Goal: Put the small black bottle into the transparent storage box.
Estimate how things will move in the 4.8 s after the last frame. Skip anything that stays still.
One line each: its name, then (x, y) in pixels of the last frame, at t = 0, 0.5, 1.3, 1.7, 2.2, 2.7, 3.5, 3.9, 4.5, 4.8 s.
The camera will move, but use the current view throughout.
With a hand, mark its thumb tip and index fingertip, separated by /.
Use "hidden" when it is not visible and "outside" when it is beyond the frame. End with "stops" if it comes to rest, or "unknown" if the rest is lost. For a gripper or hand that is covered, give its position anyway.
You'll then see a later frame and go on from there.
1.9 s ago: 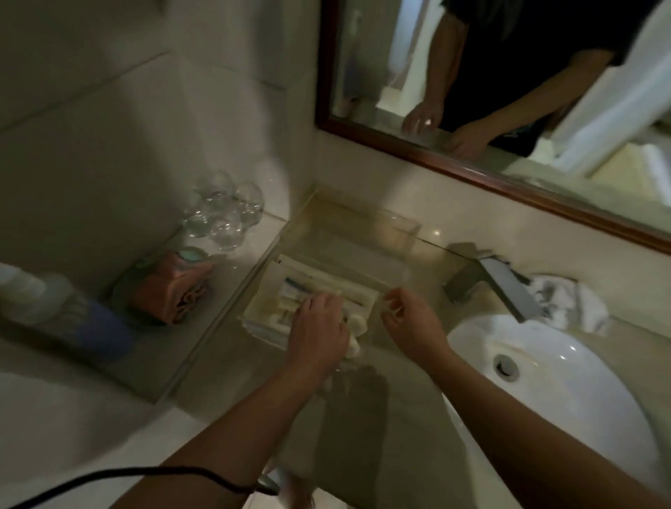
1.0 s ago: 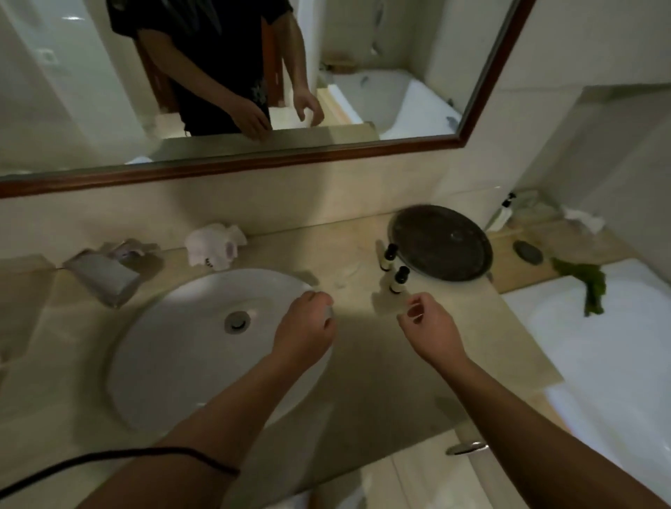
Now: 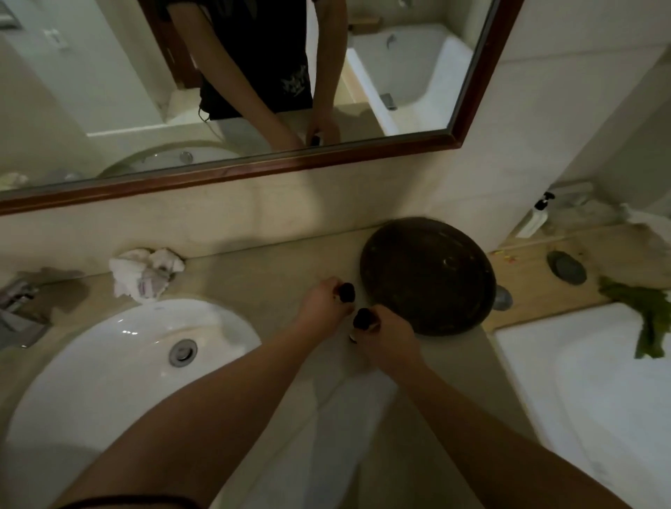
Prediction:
small black bottle with white label: (344, 295) (208, 331) outside outside outside outside outside outside outside outside
small black bottle with white label: (361, 323) (237, 338) outside outside outside outside outside outside outside outside
left hand: (351, 305)/(343, 295) (222, 333)/(217, 325) outside outside outside outside outside outside outside outside
right hand: (358, 326)/(366, 327) (239, 336)/(249, 333) outside outside outside outside outside outside outside outside

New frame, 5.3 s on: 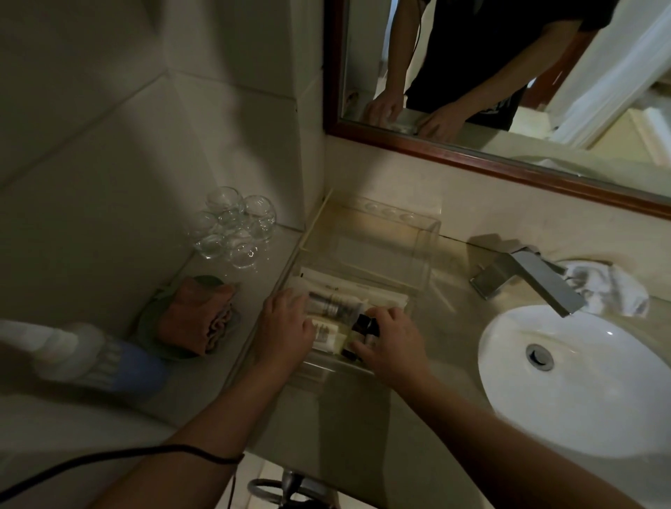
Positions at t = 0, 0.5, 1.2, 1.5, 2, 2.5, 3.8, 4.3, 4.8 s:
small black bottle with white label: (371, 334) (370, 329) (387, 283) stops
transparent storage box drawer: (343, 324) (343, 324) (343, 323) (347, 312) (352, 301) (355, 293) (355, 293) (357, 289) (358, 284)
left hand: (306, 320)/(302, 298) (284, 323)/(282, 301) (277, 312)/(278, 307) (282, 298)/(283, 293) (289, 285)/(291, 284) (316, 265)/(295, 276) (295, 292)/(300, 291) (296, 289)/(300, 290) (294, 281)/(290, 280)
right hand: (351, 338)/(365, 313) (352, 337)/(366, 309) (400, 354)/(395, 347) (402, 343)/(398, 338) (406, 329)/(408, 316) (407, 321)/(405, 311) (408, 319)/(410, 308) (358, 310)/(370, 280) (360, 315)/(375, 279)

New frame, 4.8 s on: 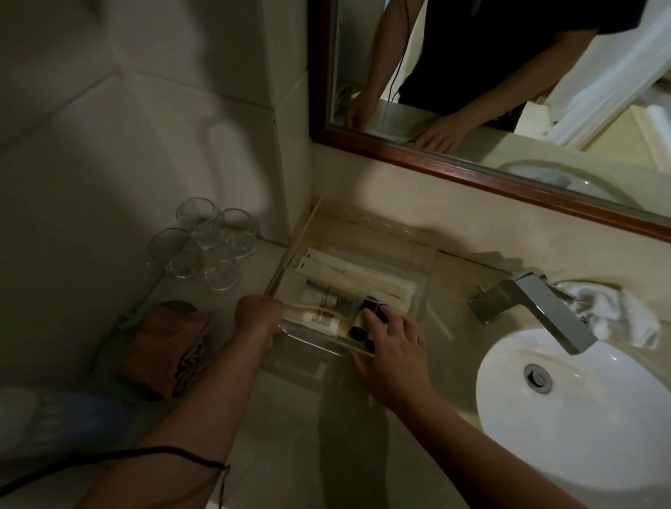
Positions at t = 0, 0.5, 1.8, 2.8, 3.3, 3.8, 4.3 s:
transparent storage box drawer: (348, 307) (349, 305) (348, 297) (351, 290) (358, 273) (361, 261) (362, 260)
left hand: (277, 305)/(274, 302) (290, 290)/(288, 303) (296, 288)/(287, 301) (299, 305)/(301, 290) (308, 296)/(292, 261) (314, 284)/(292, 265) (315, 279)/(294, 267)
right hand: (349, 350)/(366, 307) (357, 355)/(367, 312) (350, 359)/(357, 318) (375, 348)/(412, 317) (379, 322)/(417, 296) (391, 300)/(420, 297) (397, 304)/(417, 300)

